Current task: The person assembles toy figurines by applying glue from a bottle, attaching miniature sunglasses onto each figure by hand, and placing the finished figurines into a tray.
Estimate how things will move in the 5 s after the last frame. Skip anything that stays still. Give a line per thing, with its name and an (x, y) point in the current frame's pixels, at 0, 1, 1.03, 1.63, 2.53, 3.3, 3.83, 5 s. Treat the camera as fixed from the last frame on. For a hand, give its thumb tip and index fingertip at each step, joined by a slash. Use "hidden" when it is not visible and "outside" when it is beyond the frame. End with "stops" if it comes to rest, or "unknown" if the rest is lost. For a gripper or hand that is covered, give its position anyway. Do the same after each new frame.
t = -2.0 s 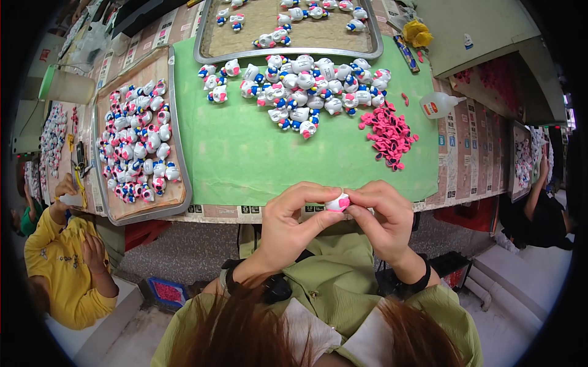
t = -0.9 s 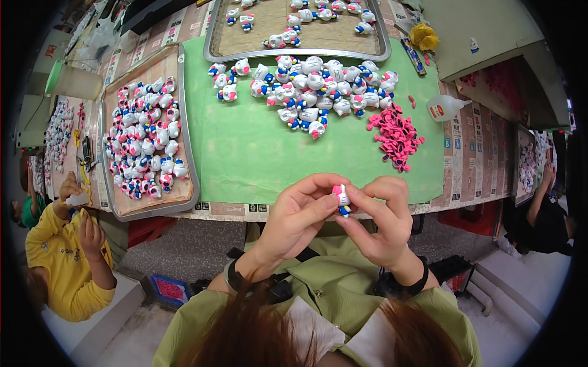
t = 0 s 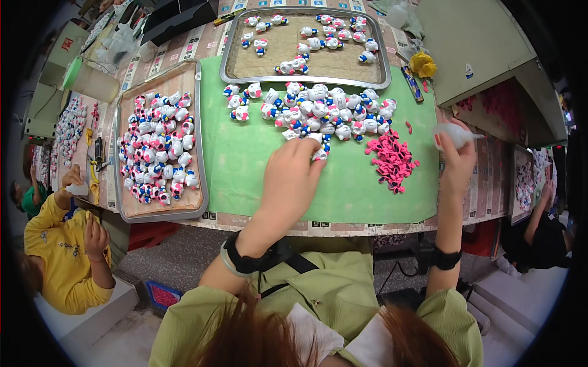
translucent glue bottle: (454, 137) (391, 227) (391, 227) (398, 219) (445, 156) stops
white cat figurine: (320, 153) (329, 197) (329, 197) (330, 195) (326, 194) (357, 211) (348, 208) (352, 223)
pink miniature sunglasses: hidden hidden hidden hidden hidden (358, 191) (349, 210) (356, 225)
left hand: (320, 164)/(316, 147) (332, 210)/(330, 184) (332, 210)/(331, 185) (332, 208)/(332, 183) (323, 206)/(322, 181) (354, 224)/(359, 201) (347, 219)/(350, 197) (348, 232)/(354, 215)
right hand: (440, 135)/(450, 120) (376, 249)/(409, 216) (377, 249)/(410, 216) (387, 240)/(416, 211) (442, 161)/(456, 157) (369, 200)/(367, 191) (363, 223)/(358, 208) (356, 231)/(360, 217)

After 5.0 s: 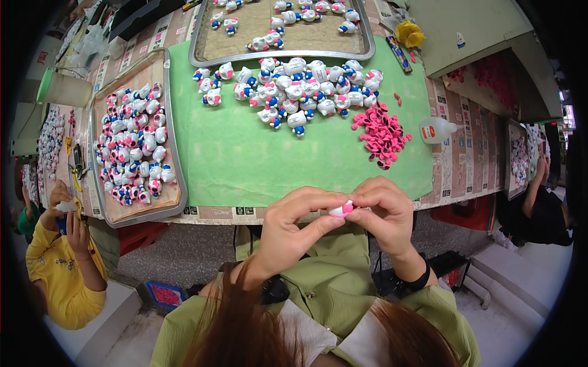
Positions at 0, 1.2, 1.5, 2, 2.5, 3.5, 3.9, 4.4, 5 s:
translucent glue bottle: (437, 129) (441, 128) (410, 175) (401, 210) (392, 210) (406, 203) (439, 123) stops
white cat figurine: (269, 117) (267, 117) (298, 166) (317, 179) (319, 181) (314, 179) (305, 174) (328, 180) (335, 188)
pink miniature sunglasses: hidden hidden hidden hidden hidden hidden hidden (380, 159) (337, 191)
left hand: (337, 218)/(343, 199) (268, 125)/(257, 108) (306, 175)/(302, 148) (317, 190)/(318, 161) (320, 194)/(319, 165) (318, 197)/(313, 161) (308, 189)/(301, 158) (331, 195)/(328, 168) (336, 202)/(336, 174)
right hand: (346, 216)/(350, 200) (428, 126)/(442, 109) (397, 182)/(408, 146) (381, 228)/(417, 193) (371, 227)/(403, 196) (389, 217)/(415, 194) (435, 127)/(449, 122) (387, 169)/(387, 162) (353, 201)/(346, 188)

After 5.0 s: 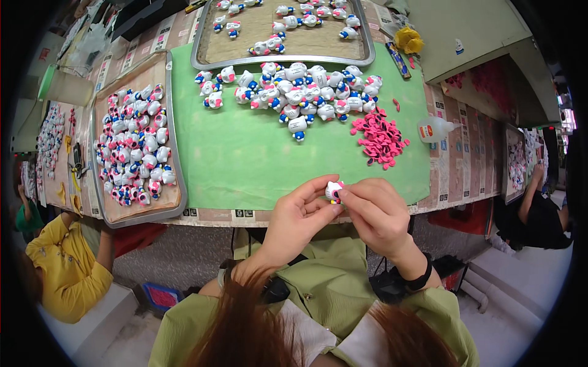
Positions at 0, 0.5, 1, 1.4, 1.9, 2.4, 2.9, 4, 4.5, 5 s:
translucent glue bottle: (435, 129) (435, 129) (435, 129) (435, 129) (435, 129) (435, 129) (449, 150) (387, 211) (397, 207) (439, 125)
white cat figurine: (334, 192) (337, 198) (345, 219) (336, 205) (323, 199) hidden hidden hidden hidden hidden
white cat figurine: (298, 127) (298, 127) (298, 127) (298, 127) (298, 127) (298, 127) (302, 152) (317, 185) (319, 184) (304, 180)
pink miniature sunglasses: (336, 195) (342, 201) (347, 221) (341, 208) (321, 196) hidden hidden hidden hidden hidden
left hand: (336, 205)/(336, 178) (334, 209)/(339, 181) (339, 227)/(346, 209) (330, 214)/(337, 189) (314, 200)/(323, 180) (272, 140)/(272, 116) (305, 167)/(302, 137) (323, 200)/(317, 171) (321, 199)/(316, 171) (308, 195)/(301, 166)
right hand: (352, 204)/(345, 191) (346, 207)/(346, 183) (344, 222)/(354, 211) (340, 223)/(349, 197) (334, 210)/(339, 188) (440, 140)/(466, 126) (437, 150)/(444, 129) (367, 229)/(396, 200) (376, 222)/(405, 197) (433, 133)/(448, 125)

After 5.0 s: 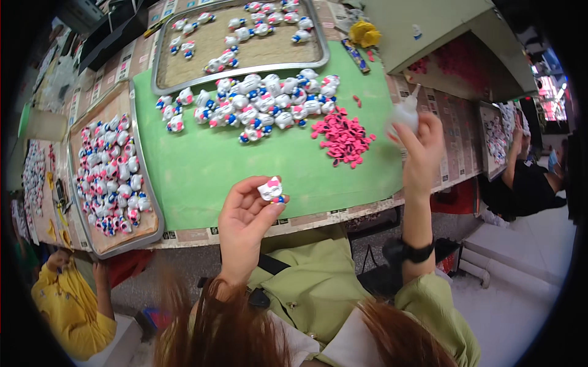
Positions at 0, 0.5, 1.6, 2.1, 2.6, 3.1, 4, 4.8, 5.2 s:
translucent glue bottle: (404, 117) (388, 99) stops
white cat figurine: (271, 191) (276, 190) (306, 203) (300, 201) (304, 202) (308, 211) (107, 175) hidden hidden
white cat figurine: hidden hidden hidden hidden hidden hidden hidden (173, 108) (214, 125)
pink miniature sunglasses: hidden (358, 163) (303, 180) (304, 201) (312, 206) (317, 214) (107, 176) hidden hidden
left hand: (277, 205)/(266, 178) (280, 205)/(270, 181) (309, 216)/(307, 189) (306, 213)/(304, 186) (301, 214)/(304, 189) (301, 222)/(305, 199) (114, 175)/(102, 171) (178, 118)/(168, 93) (237, 161)/(224, 133)
right hand: (400, 125)/(415, 115) (366, 170)/(369, 158) (320, 186)/(315, 178) (324, 209)/(317, 197) (316, 209)/(316, 190) (314, 221)/(315, 201) (380, 177)/(397, 149) (427, 136)/(441, 121) (408, 121)/(427, 102)

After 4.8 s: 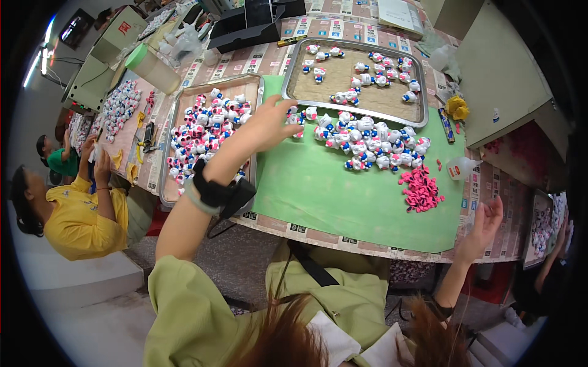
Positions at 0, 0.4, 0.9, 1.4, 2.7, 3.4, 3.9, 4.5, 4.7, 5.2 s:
translucent glue bottle: (461, 168) (461, 168) (467, 170) (418, 230) (421, 240) (463, 184) (455, 171) stops
white cat figurine: hidden (327, 171) (325, 183) (359, 212) (364, 216) (357, 211) (363, 216) (370, 223) (371, 223) (376, 235)
white cat figurine: (294, 117) (326, 144) (321, 145) stops
pink miniature sunglasses: hidden hidden hidden hidden hidden hidden (406, 207) (371, 224) (371, 224) (380, 237)
left hand: (296, 127)/(292, 103) (333, 180)/(330, 153) (333, 189)/(326, 171) (356, 218)/(361, 199) (363, 229)/(366, 205) (357, 224)/(358, 198) unknown
right hand: (482, 207)/(496, 196) (471, 191)/(490, 178) (464, 177)/(466, 166) (418, 242)/(423, 222) (407, 258)/(435, 236) (462, 186)/(472, 178) (416, 213)/(417, 209) (380, 232)/(381, 223) (382, 236)/(378, 224) (376, 242)/(383, 228)

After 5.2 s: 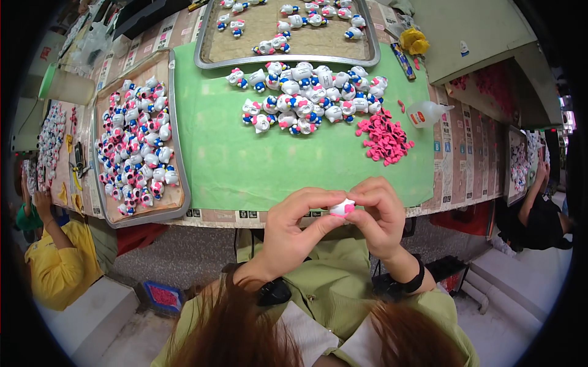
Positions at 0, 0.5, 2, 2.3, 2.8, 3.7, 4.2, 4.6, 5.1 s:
translucent glue bottle: (425, 114) (425, 114) (438, 147) (389, 195) (389, 214) (397, 212) (408, 207) (402, 208) (426, 108)
white cat figurine: (262, 122) (262, 122) (281, 161) (315, 182) (319, 186) (317, 186) (317, 185) (317, 186) (309, 182)
left hand: (337, 219)/(339, 198) (335, 216)/(340, 191) (282, 164)/(281, 144) (320, 195)/(314, 165) (324, 200)/(319, 171) (321, 199)/(317, 171) (319, 201)/(316, 171) (323, 200)/(318, 171) (314, 196)/(308, 169)
right hand: (345, 215)/(349, 197) (340, 219)/(348, 197) (431, 157)/(429, 130) (385, 213)/(397, 184) (370, 235)/(401, 199) (377, 230)/(406, 198) (394, 225)/(419, 196) (387, 225)/(412, 194) (427, 114)/(441, 106)

